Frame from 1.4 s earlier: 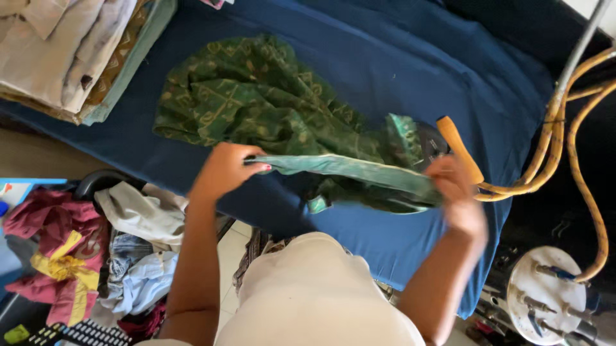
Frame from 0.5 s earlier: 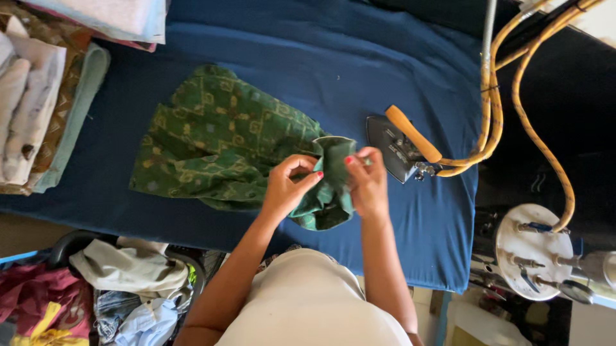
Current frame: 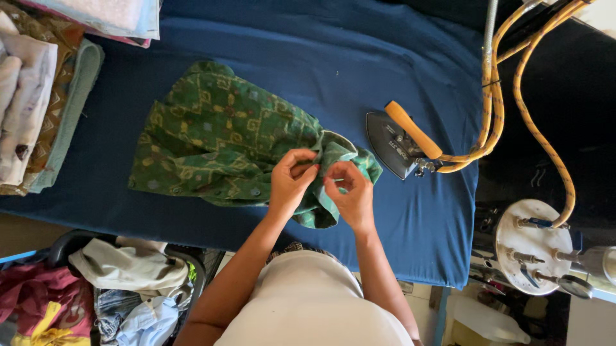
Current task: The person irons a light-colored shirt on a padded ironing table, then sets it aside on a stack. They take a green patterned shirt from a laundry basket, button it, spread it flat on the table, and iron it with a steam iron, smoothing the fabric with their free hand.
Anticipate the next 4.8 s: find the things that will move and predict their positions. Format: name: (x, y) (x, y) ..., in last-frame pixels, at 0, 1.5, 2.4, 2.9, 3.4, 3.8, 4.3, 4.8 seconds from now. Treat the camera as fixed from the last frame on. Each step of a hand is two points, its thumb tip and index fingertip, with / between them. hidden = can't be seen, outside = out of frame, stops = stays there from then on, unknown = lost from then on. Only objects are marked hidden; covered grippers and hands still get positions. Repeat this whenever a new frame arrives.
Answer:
left hand: (314, 166)/(314, 159) (320, 173)/(314, 166) (311, 176)/(299, 165) (303, 174)/(283, 164) (314, 174)/(298, 165) (303, 178)/(288, 162) (313, 203)/(308, 171) (305, 187)/(301, 160)
right hand: (328, 179)/(331, 172) (324, 177)/(335, 173) (316, 179)/(322, 178) (318, 176)/(320, 175) (325, 178)/(326, 177) (315, 180)/(317, 176) (343, 171)/(345, 159) (372, 157)/(382, 144)

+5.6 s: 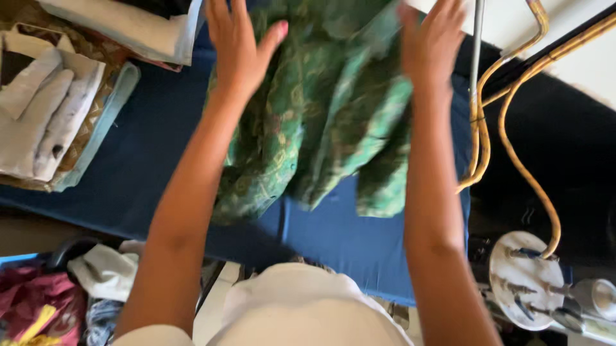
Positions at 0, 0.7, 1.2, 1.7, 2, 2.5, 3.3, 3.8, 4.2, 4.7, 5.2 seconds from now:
green patterned shirt: (318, 101) (295, 149) (307, 186) (305, 191) (306, 193) (308, 194) (306, 194) (306, 193) (306, 194) (308, 188) (308, 188)
left hand: (282, 35)/outside (243, 219)/(245, 205) (293, 171)/(297, 168) (314, 176)/(306, 169) (315, 181)/(307, 173) (312, 180)/(308, 173) (313, 173)/(312, 173) (314, 173)/(313, 171) (316, 169)/(313, 169) (307, 185)/(304, 172) (307, 203)/(304, 201)
right hand: (411, 11)/outside (351, 201)/(347, 200) (326, 180)/(335, 173) (322, 166)/(322, 163) (323, 171)/(323, 168) (322, 173)/(319, 169) (318, 176)/(318, 171) (311, 175)/(314, 173) (308, 173)/(312, 172) (318, 183)/(319, 179) (322, 201)/(325, 203)

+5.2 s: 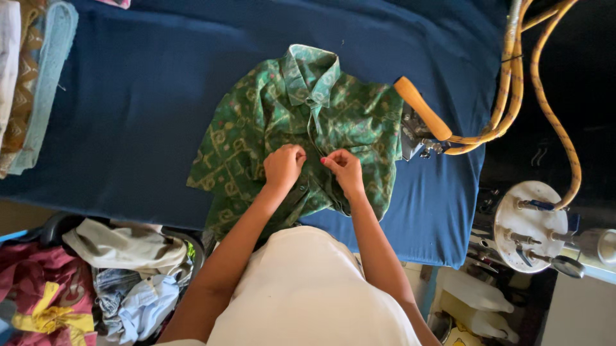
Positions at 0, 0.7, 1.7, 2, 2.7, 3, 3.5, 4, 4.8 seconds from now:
green patterned shirt: (306, 142) (301, 141) (303, 141) (303, 142) (301, 141) (302, 141) (302, 151) (278, 85) (284, 90)
left hand: (305, 159)/(302, 156) (309, 159)/(307, 156) (315, 164)/(314, 161) (315, 163)/(314, 160) (310, 150)/(312, 149) (312, 156)/(313, 152) (257, 118)/(239, 81) unknown
right hand: (321, 157)/(325, 158) (329, 158)/(330, 155) (322, 158)/(320, 161) (323, 163)/(321, 161) (315, 161)/(318, 158) (318, 160)/(317, 161) (355, 119)/(372, 101) (379, 11)/outside (359, 122)/(373, 106)

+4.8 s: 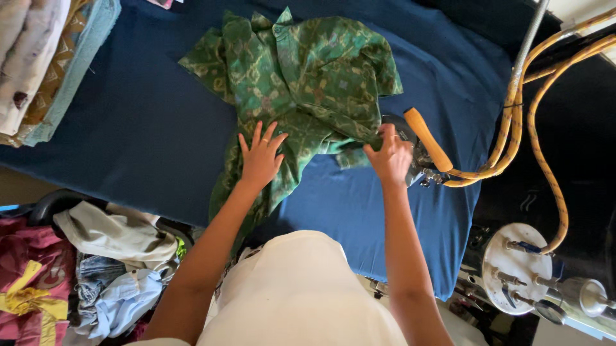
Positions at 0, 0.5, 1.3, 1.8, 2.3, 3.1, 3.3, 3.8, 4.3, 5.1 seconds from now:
left hand: (282, 154)/(286, 136) (278, 151)/(277, 135) (296, 145)/(290, 146) (306, 150)/(301, 148) (305, 151)/(301, 149) (299, 151)/(298, 148) (300, 149)/(295, 148) (300, 150)/(293, 142) (307, 176)/(306, 176) (316, 178)/(316, 180)
right hand: (365, 145)/(381, 132) (369, 185)/(378, 175) (317, 153)/(318, 151) (327, 148)/(333, 140) (327, 151)/(326, 145) (304, 152)/(307, 150) (300, 152)/(305, 149) (308, 150)/(305, 149) (319, 184)/(324, 179) (336, 180)/(333, 176)

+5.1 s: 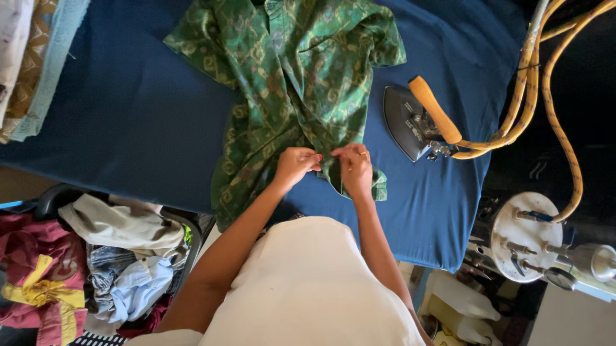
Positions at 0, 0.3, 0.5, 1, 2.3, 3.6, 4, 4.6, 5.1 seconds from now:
green patterned shirt: (295, 88) (296, 92) (298, 92) (294, 93) (290, 95) (296, 20) (301, 28) (301, 67) (299, 62)
left hand: (320, 155)/(319, 157) (312, 151)/(315, 153) (282, 139)/(285, 138) (288, 162)/(282, 160) (287, 159)/(285, 150) outside (300, 144)/(298, 122) (267, 180)/(270, 175) (296, 127)/(293, 122)
right hand: (340, 156)/(337, 152) (324, 164)/(330, 155) (326, 161)/(330, 155) (308, 165)/(309, 159) (292, 167)/(298, 165) outside (338, 108)/(346, 99) (331, 168)/(337, 165) (311, 127)/(312, 124)

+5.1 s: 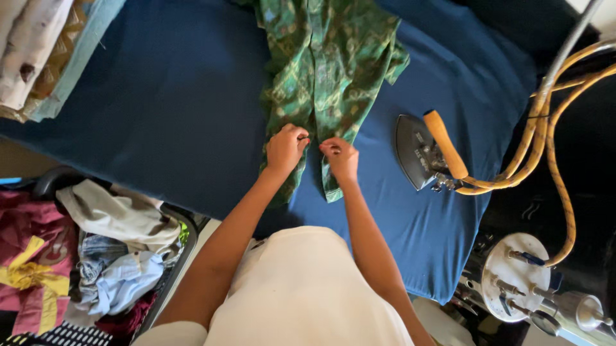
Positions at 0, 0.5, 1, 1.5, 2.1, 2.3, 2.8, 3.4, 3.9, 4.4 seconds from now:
green patterned shirt: (320, 79) (322, 86) (321, 86) (321, 85) (320, 82) (320, 81) (315, 80) (290, 79) (321, 83) outside
steam iron with orange handle: (429, 151) (429, 151) (429, 151) (429, 151) (429, 151) (429, 151) (424, 151) (419, 144) (455, 123) (455, 123)
left hand: (307, 141)/(305, 135) (303, 142)/(302, 141) (307, 143)/(307, 141) (310, 145)/(310, 143) (311, 141)/(306, 139) (308, 134)/(307, 131) (286, 130)/(284, 111) (388, 56)/(398, 41) outside unknown
right hand: (322, 142)/(323, 139) (328, 145)/(327, 141) (322, 145)/(324, 142) (316, 148)/(318, 143) (310, 146)/(316, 145) (310, 141)/(313, 142) (419, 132)/(435, 126) (425, 141)/(439, 151) (349, 130)/(369, 108) (546, 89)/(569, 84)

